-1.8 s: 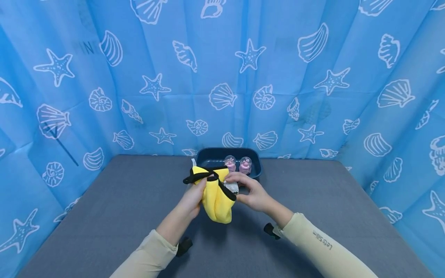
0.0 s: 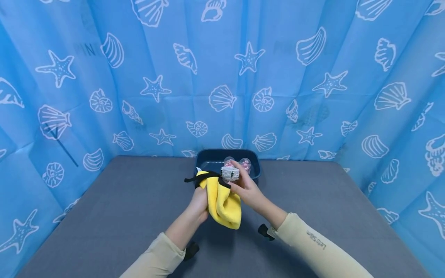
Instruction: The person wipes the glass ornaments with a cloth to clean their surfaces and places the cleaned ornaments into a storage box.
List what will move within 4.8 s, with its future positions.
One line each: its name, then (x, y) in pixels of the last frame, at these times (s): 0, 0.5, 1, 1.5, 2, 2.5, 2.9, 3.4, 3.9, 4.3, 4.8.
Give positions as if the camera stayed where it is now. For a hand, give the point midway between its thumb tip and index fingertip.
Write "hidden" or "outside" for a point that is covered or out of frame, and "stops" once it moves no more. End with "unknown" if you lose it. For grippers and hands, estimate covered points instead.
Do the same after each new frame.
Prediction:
yellow cloth with black trim: (222, 199) (219, 200) (217, 198) (214, 195) (216, 195) (223, 197) (222, 199) (223, 199) (221, 196) (218, 189) (222, 183)
glass snow globe with white base: (230, 176) (235, 173) (238, 174) (235, 179) (236, 184) (236, 187) (233, 187) (236, 186) (234, 186) (234, 178) (236, 175)
right hand: (234, 172) (238, 172) (241, 174) (240, 180) (236, 186) (234, 187) (233, 188) (236, 185) (233, 189) (234, 176) (237, 169)

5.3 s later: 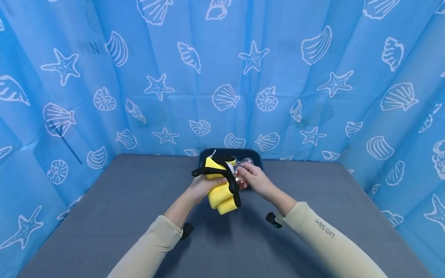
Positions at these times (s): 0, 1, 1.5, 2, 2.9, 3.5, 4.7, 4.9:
yellow cloth with black trim: (221, 185) (219, 188) (221, 188) (218, 190) (216, 190) (209, 195) (191, 203) (189, 203)
glass snow globe with white base: (238, 178) (236, 174) (235, 170) (236, 174) (236, 170) (238, 166) (223, 156) (221, 158)
left hand: (232, 177) (226, 170) (226, 170) (226, 173) (220, 170) (204, 170) (186, 178) (184, 179)
right hand: (240, 169) (239, 175) (241, 172) (240, 175) (244, 169) (245, 162) (226, 154) (225, 155)

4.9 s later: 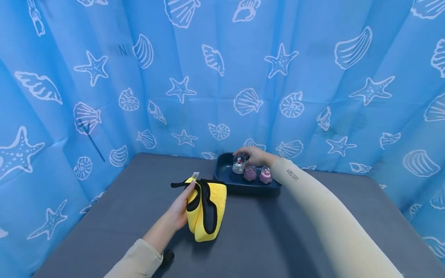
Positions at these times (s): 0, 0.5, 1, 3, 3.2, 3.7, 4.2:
yellow cloth with black trim: (207, 208) (205, 209) (206, 209) (214, 211) (206, 210) (196, 211) (197, 215)
glass snow globe with white base: (239, 163) (238, 166) (234, 171) stops
left hand: (202, 183) (201, 184) (202, 184) (205, 200) (194, 197) (187, 200) (187, 201)
right hand: (243, 161) (241, 165) (239, 168) (234, 191) (231, 193) (218, 201) (221, 207)

